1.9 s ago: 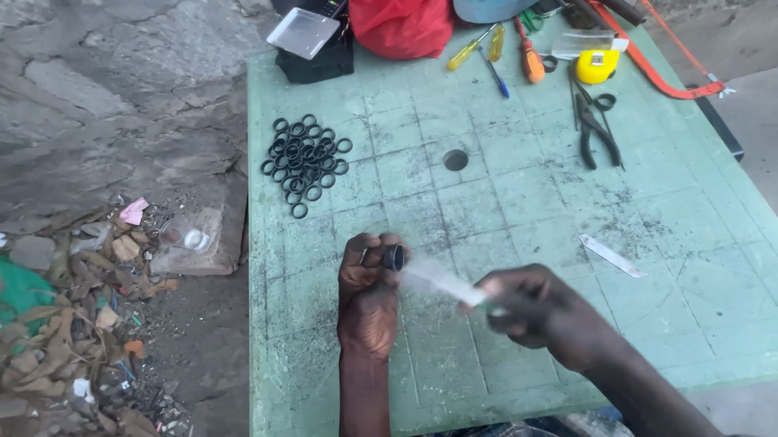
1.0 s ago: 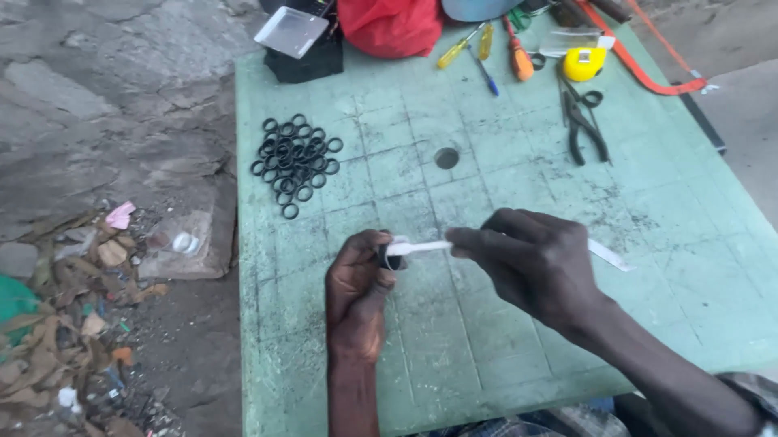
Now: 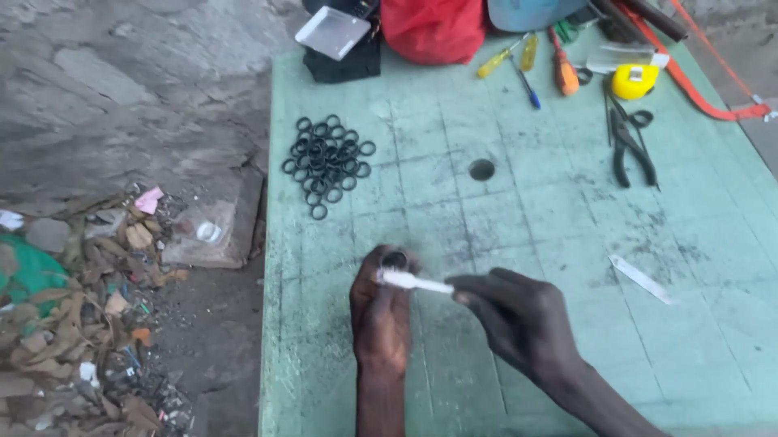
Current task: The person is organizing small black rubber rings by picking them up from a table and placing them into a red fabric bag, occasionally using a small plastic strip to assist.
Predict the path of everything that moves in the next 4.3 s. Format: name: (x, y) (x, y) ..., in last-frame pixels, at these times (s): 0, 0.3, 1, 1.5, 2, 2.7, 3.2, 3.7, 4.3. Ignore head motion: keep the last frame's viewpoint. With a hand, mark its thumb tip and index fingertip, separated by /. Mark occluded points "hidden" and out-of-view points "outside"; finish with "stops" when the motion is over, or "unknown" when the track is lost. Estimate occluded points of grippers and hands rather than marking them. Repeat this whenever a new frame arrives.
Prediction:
white and green toothbrush: (450, 289) (539, 228) (727, 296) (662, 230) (531, 294) (539, 302) (482, 299) (451, 294) (480, 280)
black ring: (394, 262) (318, 187) hidden hidden hidden hidden hidden hidden hidden
black ring: (641, 119) (641, 119) (600, 161) (570, 192) (488, 247) (429, 259) (423, 257) (404, 259) (374, 279)
left hand: (391, 265)/(391, 248) (329, 190)/(329, 181) (626, 122)/(638, 97) (559, 185)/(566, 181) (490, 255)/(488, 226) (426, 269)/(425, 241) (420, 268)/(421, 243) (404, 273)/(403, 247) (379, 284)/(370, 258)
right hand: (474, 282)/(464, 274) (548, 242)/(544, 233) (735, 308)/(719, 299) (681, 245)/(678, 237) (544, 317)/(530, 307) (553, 313)/(528, 346) (514, 295)/(501, 315) (477, 299)/(470, 317) (504, 275)/(507, 286)

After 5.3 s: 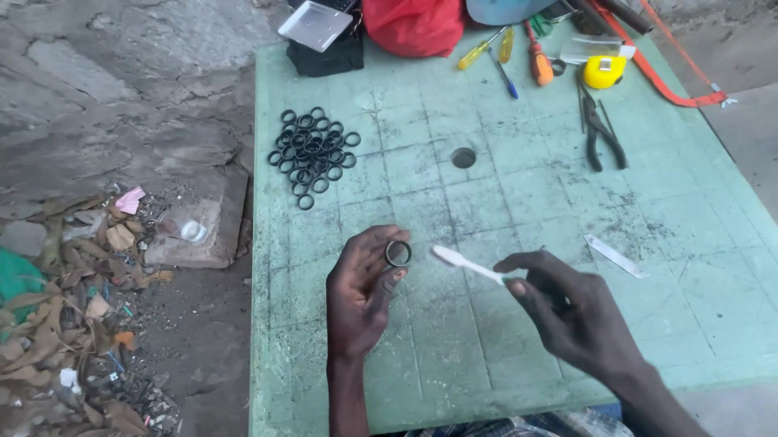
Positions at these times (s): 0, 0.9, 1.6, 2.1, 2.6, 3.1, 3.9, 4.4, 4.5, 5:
white and green toothbrush: (498, 278) (493, 284) (421, 272) (559, 246) (614, 281) (665, 290) (502, 292) (517, 363) (533, 303) (465, 296)
black ring: (397, 254) (403, 251) (367, 243) (282, 163) hidden hidden hidden hidden hidden hidden
black ring: (557, 67) (557, 67) (557, 67) (557, 67) (557, 67) (575, 85) (461, 265) (428, 276) (424, 278) (419, 285)
left hand: (404, 268)/(395, 232) (400, 260)/(395, 238) (371, 256)/(363, 234) (293, 169)/(282, 152) (542, 87)/(546, 65) (575, 99)/(582, 73) (462, 273)/(468, 250) (425, 290)/(435, 267) (420, 293)/(425, 261) (423, 290)/(424, 267)
right hand: (511, 290)/(496, 272) (501, 294)/(484, 284) (433, 281)/(426, 268) (576, 254)/(568, 244) (656, 282)/(643, 269) (720, 292)/(709, 279) (536, 313)/(516, 316) (520, 353)/(516, 383) (542, 309)/(529, 340) (482, 305)/(482, 305)

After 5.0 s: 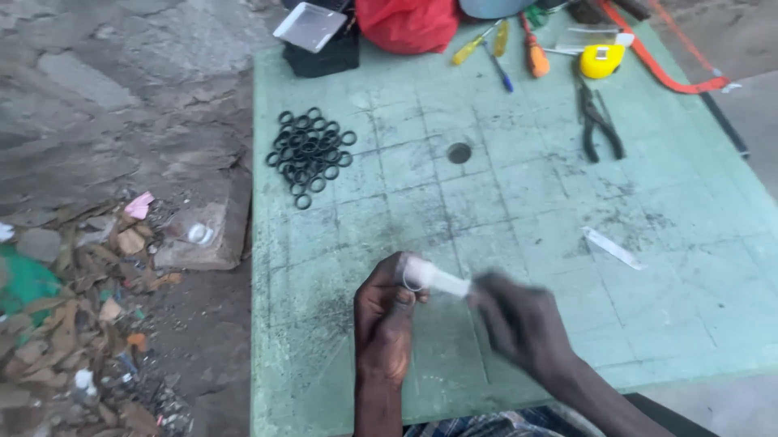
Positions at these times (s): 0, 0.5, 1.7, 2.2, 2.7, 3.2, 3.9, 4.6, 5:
white and green toothbrush: (464, 288) (500, 240) (494, 246) (512, 236) (509, 250) stops
black ring: (412, 274) (404, 259) (404, 266) (331, 229) hidden hidden hidden hidden hidden
large red fabric bag: (407, 22) (407, 22) (407, 22) (407, 22) (407, 22) outside outside (409, 40) (409, 40)
small red fabric pouch: hidden hidden hidden hidden hidden hidden hidden outside (401, 252)
left hand: (415, 280)/(417, 258) (411, 280)/(405, 248) (392, 280)/(397, 262) (340, 238)/(330, 222) (359, 177)/(351, 157) outside outside/(368, 10) outside (370, 257)/(386, 256)
right hand: (475, 293)/(476, 294) (506, 255)/(511, 266) (504, 268)/(493, 297) (516, 250)/(524, 249) (543, 205)/(546, 188) outside outside outside (422, 213)/(415, 173)

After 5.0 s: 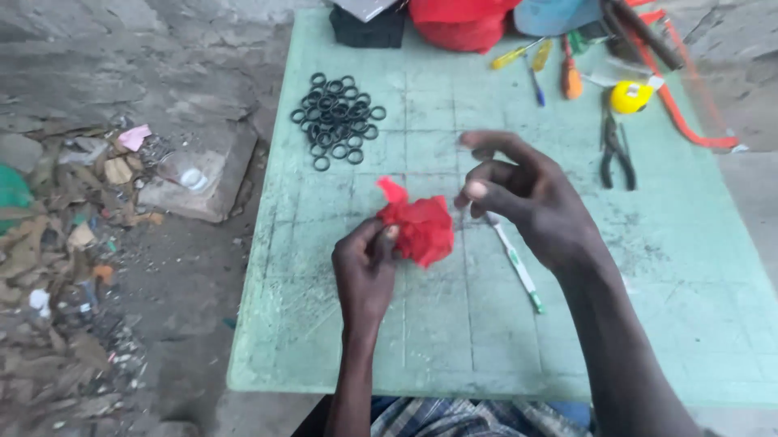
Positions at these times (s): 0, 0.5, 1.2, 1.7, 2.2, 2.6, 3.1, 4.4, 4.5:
small red fabric pouch: (419, 227) (413, 262) (418, 273) (430, 268) (419, 254) (401, 278) (386, 280) (384, 264) (391, 259)
handful of black rings: (346, 119) (346, 119) (346, 119) (346, 119) (346, 119) (346, 119) (346, 119) (406, 109) (432, 155)
left hand: (389, 225)/(403, 228) (395, 298)/(375, 269) (360, 263)/(363, 260) (422, 278)/(376, 252) (384, 257)/(391, 257) (367, 272)/(351, 272) (355, 277)/(344, 276) (355, 245)/(368, 243) (357, 239)/(379, 251)
right hand: (464, 186)/(460, 149) (453, 260)/(454, 259) (495, 245)/(489, 229) (491, 250)/(481, 226) (445, 283)/(436, 258) (450, 293)/(402, 266) (422, 203)/(410, 184) (393, 96)/(404, 91) (410, 150)/(414, 134)

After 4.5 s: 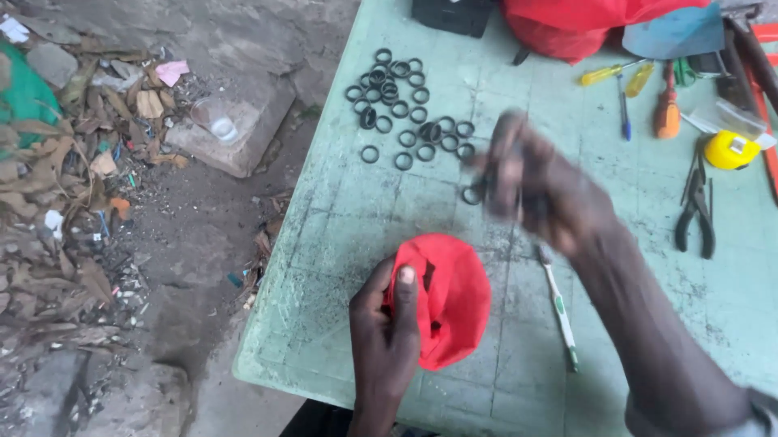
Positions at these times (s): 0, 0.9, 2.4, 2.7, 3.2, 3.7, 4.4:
small red fabric pouch: (440, 300) (456, 297) (443, 317) (439, 320) (448, 315) (455, 320) (462, 298)
black ring: (472, 194) (472, 194) (471, 166) hidden hidden hidden hidden
black ring: hidden hidden hidden (469, 166) (469, 166) (460, 127) hidden
left hand: (407, 270)/(426, 285) (419, 279)/(446, 290) (386, 286)/(407, 313) (391, 292)/(422, 297) (388, 287)/(410, 284) (395, 289)/(423, 270) (406, 271)/(430, 250)
right hand: (490, 180)/(498, 162) (472, 247)/(438, 298) (469, 172)/(474, 172) (435, 330)/(428, 314) (490, 299)/(469, 280) (453, 136)/(449, 113) (474, 321)/(443, 275)

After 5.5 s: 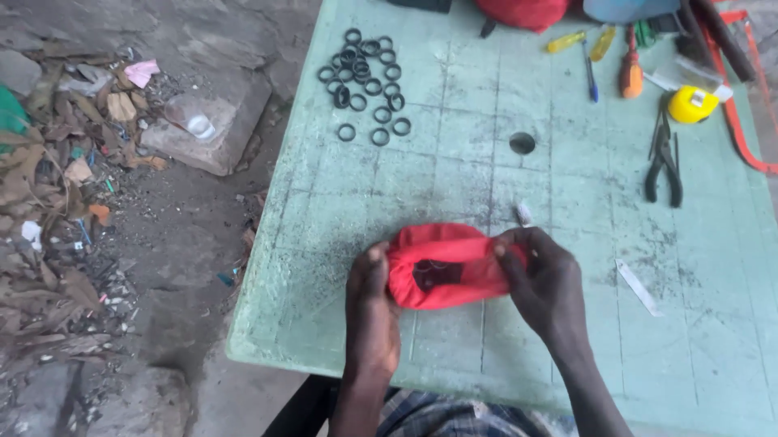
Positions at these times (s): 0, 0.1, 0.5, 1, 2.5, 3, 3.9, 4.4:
small red fabric pouch: (450, 266) (441, 274) (462, 273) (461, 285) (465, 280) (465, 280) (470, 187) (463, 205)
black ring: (379, 136) (379, 136) (379, 136) (379, 136) (377, 142) (461, 221) hidden hidden
left hand: (388, 261)/(389, 249) (411, 267)/(389, 253) (413, 264)/(405, 252) (413, 316)/(423, 263) (375, 166)/(375, 154) (451, 250)/(456, 242) (424, 169)/(409, 157) (420, 192)/(402, 176)
right hand: (495, 252)/(495, 254) (509, 239)/(500, 252) (532, 244)/(524, 242) (480, 330)/(449, 248) (410, 146)/(403, 133) (513, 272)/(503, 251) (512, 176)/(510, 168) (505, 196)/(509, 197)

